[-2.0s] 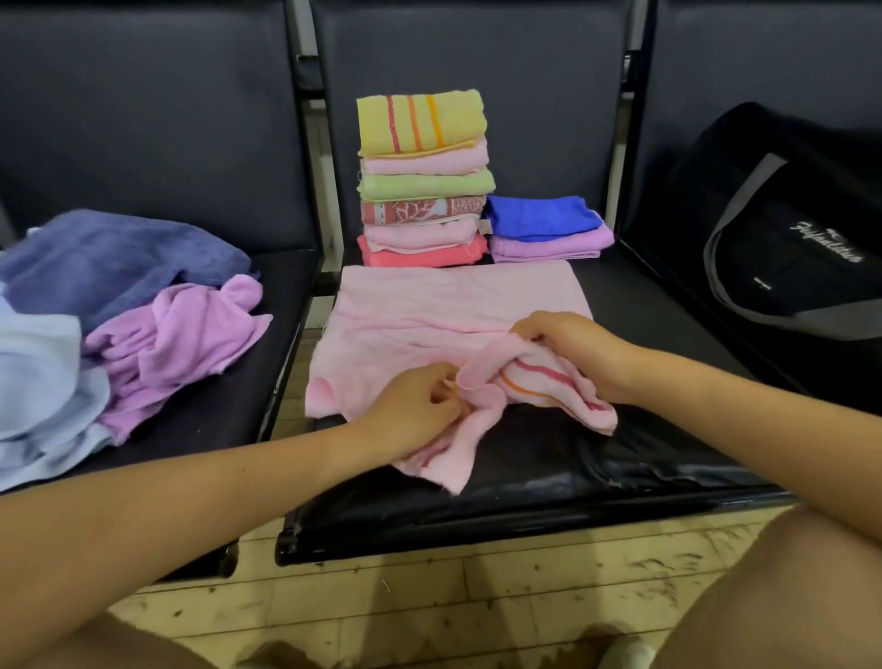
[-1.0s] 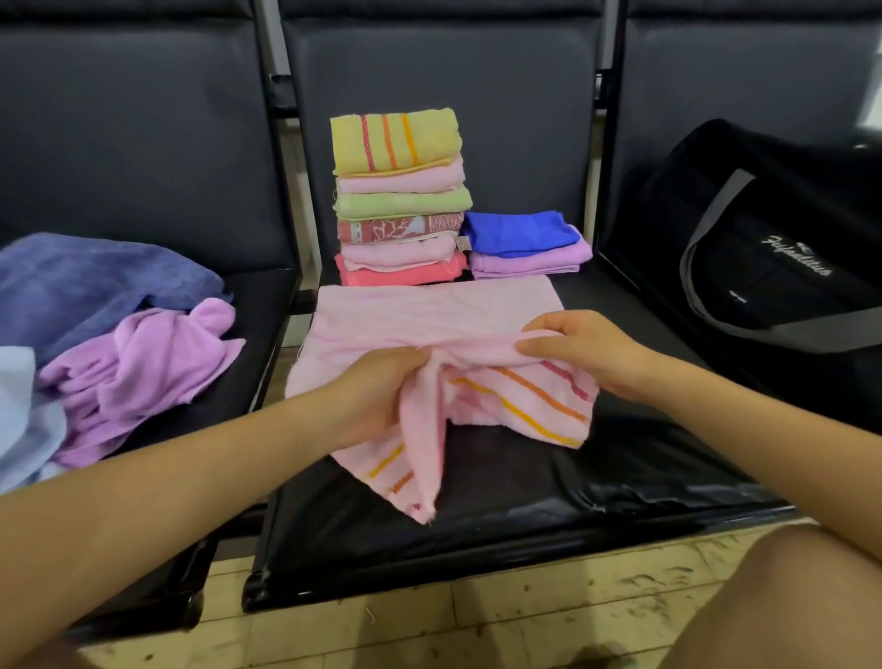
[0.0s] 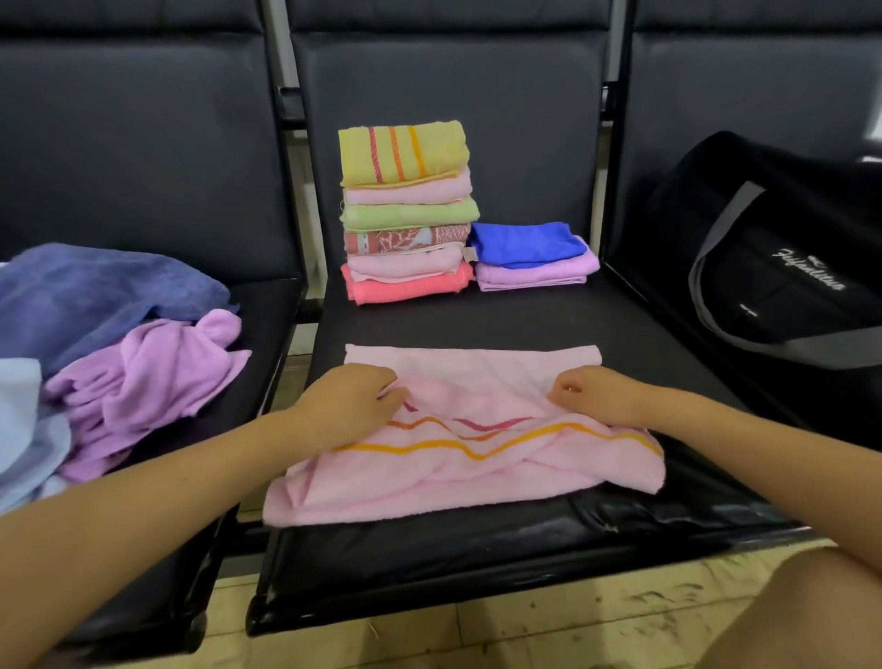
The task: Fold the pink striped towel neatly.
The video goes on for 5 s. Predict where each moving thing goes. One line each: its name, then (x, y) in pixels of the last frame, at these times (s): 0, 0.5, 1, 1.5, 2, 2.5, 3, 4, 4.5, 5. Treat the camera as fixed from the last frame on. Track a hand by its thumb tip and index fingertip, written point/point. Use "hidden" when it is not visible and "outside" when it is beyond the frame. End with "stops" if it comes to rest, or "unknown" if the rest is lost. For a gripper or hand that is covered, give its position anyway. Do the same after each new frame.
pink striped towel: (466, 433) (465, 433) (459, 433) (468, 424) (471, 406) (452, 229) (473, 385) (463, 433) (467, 434) (456, 416)
left hand: (403, 383)/(375, 405) (361, 326)/(364, 351) (363, 328)/(361, 345) (379, 344)/(376, 338) (369, 292)/(368, 310) (271, 47)/(290, 93) (308, 186)/(311, 201) (352, 305)/(333, 272) (448, 382)/(459, 391) (438, 550)/(451, 467)
right hand: (549, 391)/(574, 407) (578, 380)/(600, 401) (570, 373)/(591, 386) (581, 333)/(584, 328) (572, 292)/(577, 304) (635, 60)/(627, 113) (602, 191)/(607, 198) (560, 303)/(573, 281) (514, 369)/(504, 381) (508, 502)/(506, 495)

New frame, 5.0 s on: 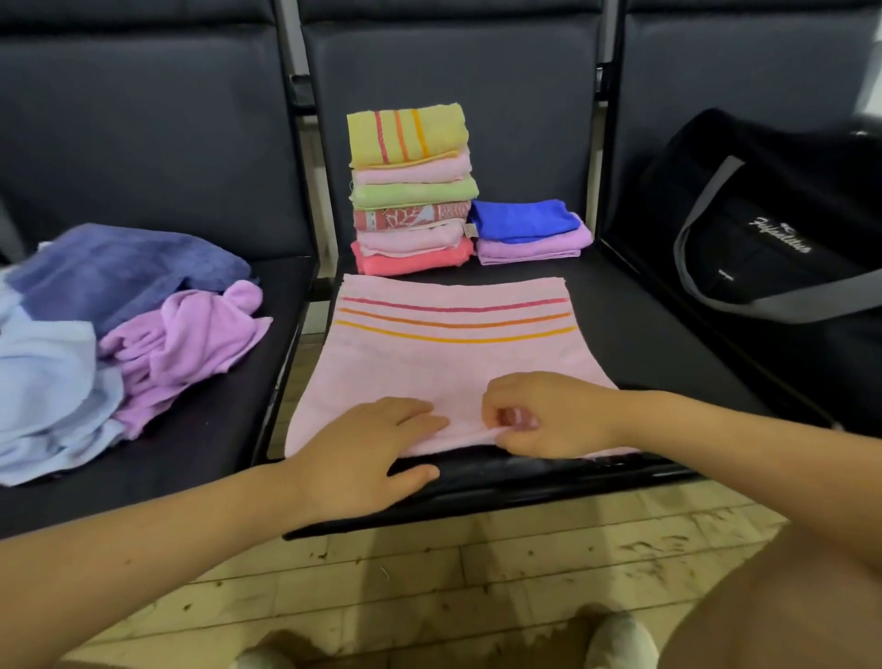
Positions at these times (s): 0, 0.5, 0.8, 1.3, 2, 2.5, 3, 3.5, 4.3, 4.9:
pink striped towel: (455, 366) (457, 357) (459, 350) (466, 341) (475, 351) (471, 340) (474, 340) (454, 338) (442, 344) (424, 334)
left hand: (438, 468)/(450, 410) (390, 385)/(398, 374) (382, 367)/(359, 365) (336, 291)/(345, 294) (354, 282)/(357, 302) (356, 283)/(344, 264) (402, 322)/(400, 298) (390, 320)/(395, 304) (393, 324)/(406, 317) (388, 301)/(403, 315)
right hand: (499, 436)/(498, 431) (526, 398)/(512, 398) (580, 328)/(544, 335) (579, 315)/(575, 324) (582, 310)/(575, 315) (568, 298)/(577, 285) (545, 324)/(577, 334) (501, 279)/(498, 285) (466, 334)/(484, 339) (436, 290)/(429, 300)

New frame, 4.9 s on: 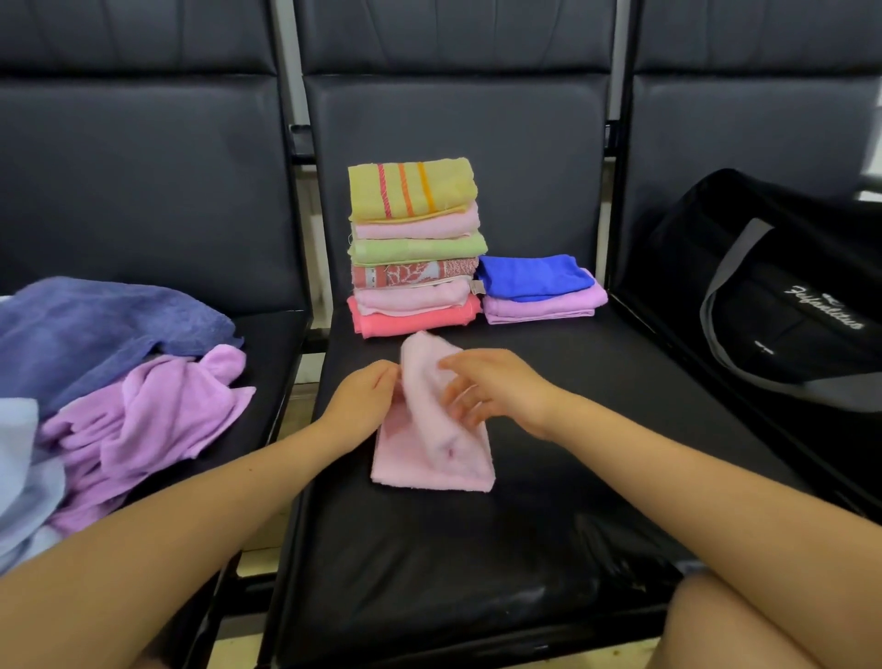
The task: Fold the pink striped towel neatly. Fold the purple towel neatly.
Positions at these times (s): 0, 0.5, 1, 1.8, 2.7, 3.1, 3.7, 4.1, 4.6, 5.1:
pink striped towel: (433, 417) (433, 420) (429, 420) (466, 366) (555, 225) (535, 268) stops
dark blue-purple towel: (96, 331) (96, 331) (96, 331) (96, 331) (96, 331) (96, 331) (96, 331) (96, 331) (96, 331) (144, 329)
left hand: (389, 369)/(406, 386) (396, 369)/(402, 381) (395, 374)/(397, 383) (441, 312)/(460, 323) (521, 222)/(513, 186) (500, 266)/(481, 260) (309, 350)/(297, 381) outside outside outside
right hand: (446, 364)/(438, 373) (447, 410)/(474, 398) (431, 426)/(433, 420) (474, 344)/(464, 327) (577, 239)/(574, 236) (575, 256)/(587, 265) (396, 334)/(387, 334) (194, 404)/(196, 396) (116, 330)/(152, 380) (160, 317)/(170, 333)

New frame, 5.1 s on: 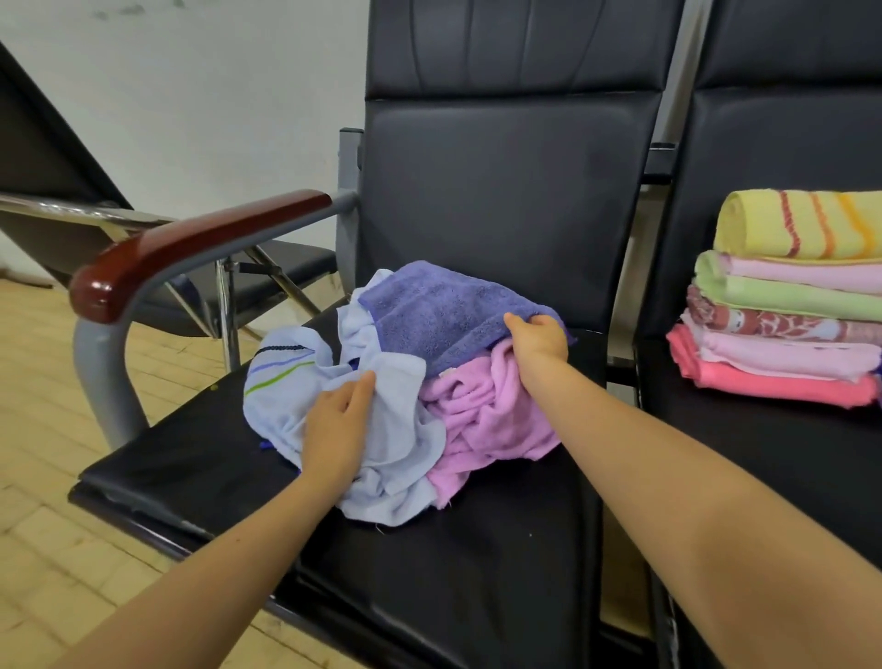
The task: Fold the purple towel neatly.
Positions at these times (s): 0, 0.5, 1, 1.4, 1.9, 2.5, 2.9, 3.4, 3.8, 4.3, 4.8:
dark blue-purple towel: (448, 314) (497, 271) (799, 435) outside outside outside (879, 582) outside outside outside outside
left hand: (369, 370)/(377, 405) (413, 354)/(421, 344) (757, 223)/(780, 243) outside outside (834, 465)/(828, 460) (730, 413)/(733, 386) outside outside outside/(876, 566) (776, 529)/(765, 540)
right hand: (507, 314)/(509, 331) (613, 191)/(610, 193) outside outside outside outside outside outside outside outside outside

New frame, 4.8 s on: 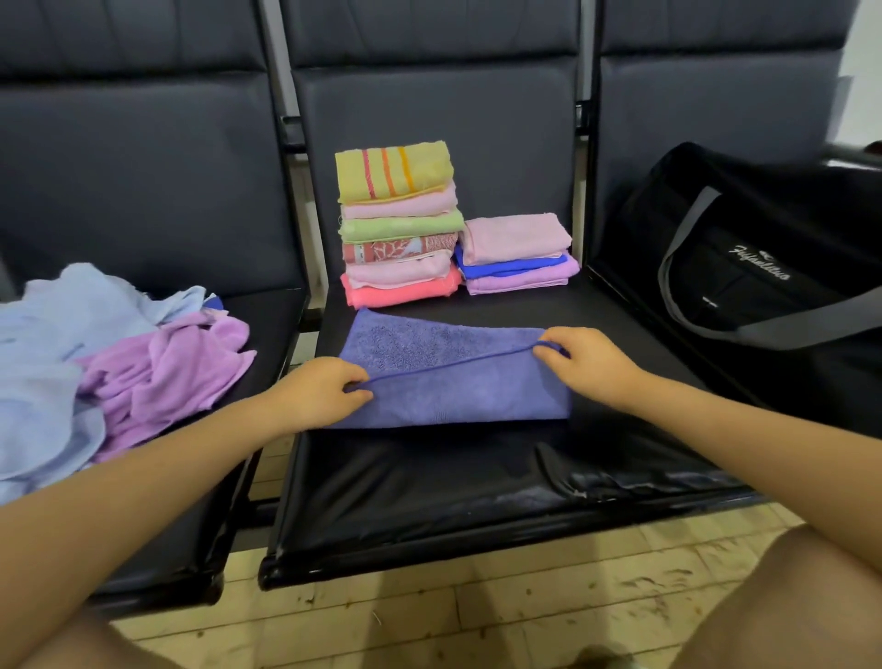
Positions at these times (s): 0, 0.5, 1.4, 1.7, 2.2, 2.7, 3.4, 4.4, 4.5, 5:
dark blue-purple towel: (448, 375) (452, 401) (457, 397) (457, 391) (453, 390) (431, 395) (453, 384) (445, 386) (435, 387) (435, 394)
left hand: (365, 387)/(343, 395) (363, 367)/(367, 375) (376, 352)/(383, 332) (451, 396)/(436, 374) (413, 378)/(412, 362) (398, 362)/(406, 365) (413, 368)/(402, 373) (427, 384)/(433, 401) (408, 387)/(413, 384) (410, 381)/(416, 377)
right hand: (539, 348)/(545, 368) (551, 349)/(561, 370) (536, 347)/(550, 352) (520, 369)/(556, 380) (528, 323)/(526, 325) (462, 387)/(444, 395) (541, 345)/(537, 352) (485, 358)/(491, 362) (463, 395)/(466, 395) (459, 405)/(476, 397)

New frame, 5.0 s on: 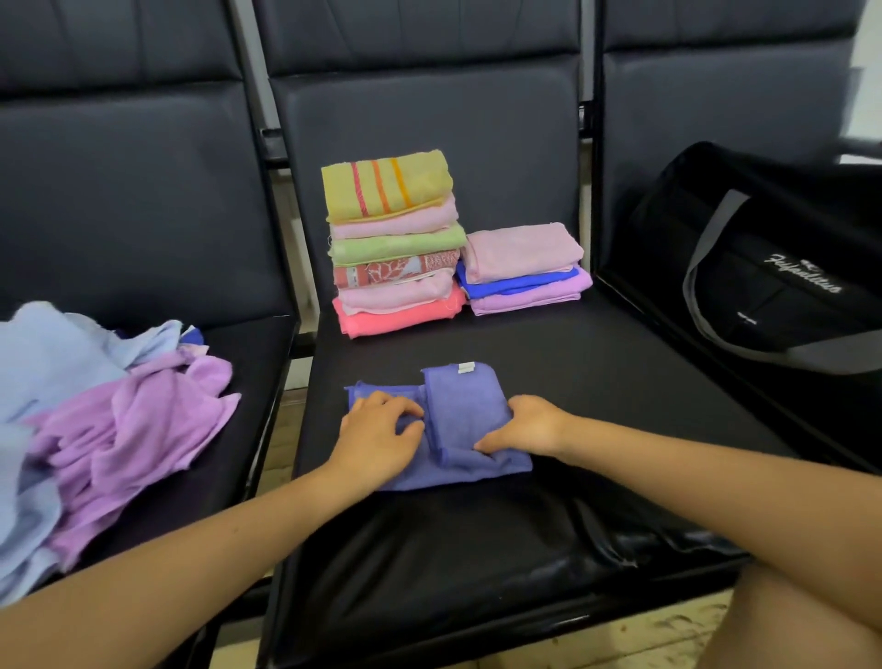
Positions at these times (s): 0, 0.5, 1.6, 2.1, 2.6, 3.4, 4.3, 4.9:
dark blue-purple towel: (444, 430) (439, 424) (447, 417) (453, 371) (474, 348) (516, 232) stops
light pinkish-purple towel: (127, 435) (127, 435) (127, 435) (127, 435) (127, 435) (127, 435) (127, 435) (201, 427)
left hand: (417, 421)/(423, 413) (378, 381)/(397, 401) (433, 366)/(450, 362) (437, 349)/(418, 327) (447, 321)/(448, 315) (487, 237)/(480, 224) outside outside
right hand: (474, 447)/(493, 436) (443, 420)/(433, 409) (457, 438)/(475, 443) (482, 349)/(480, 341) (506, 340)/(500, 345) (579, 226)/(591, 230) (174, 418)/(187, 438) (111, 419)/(150, 425)

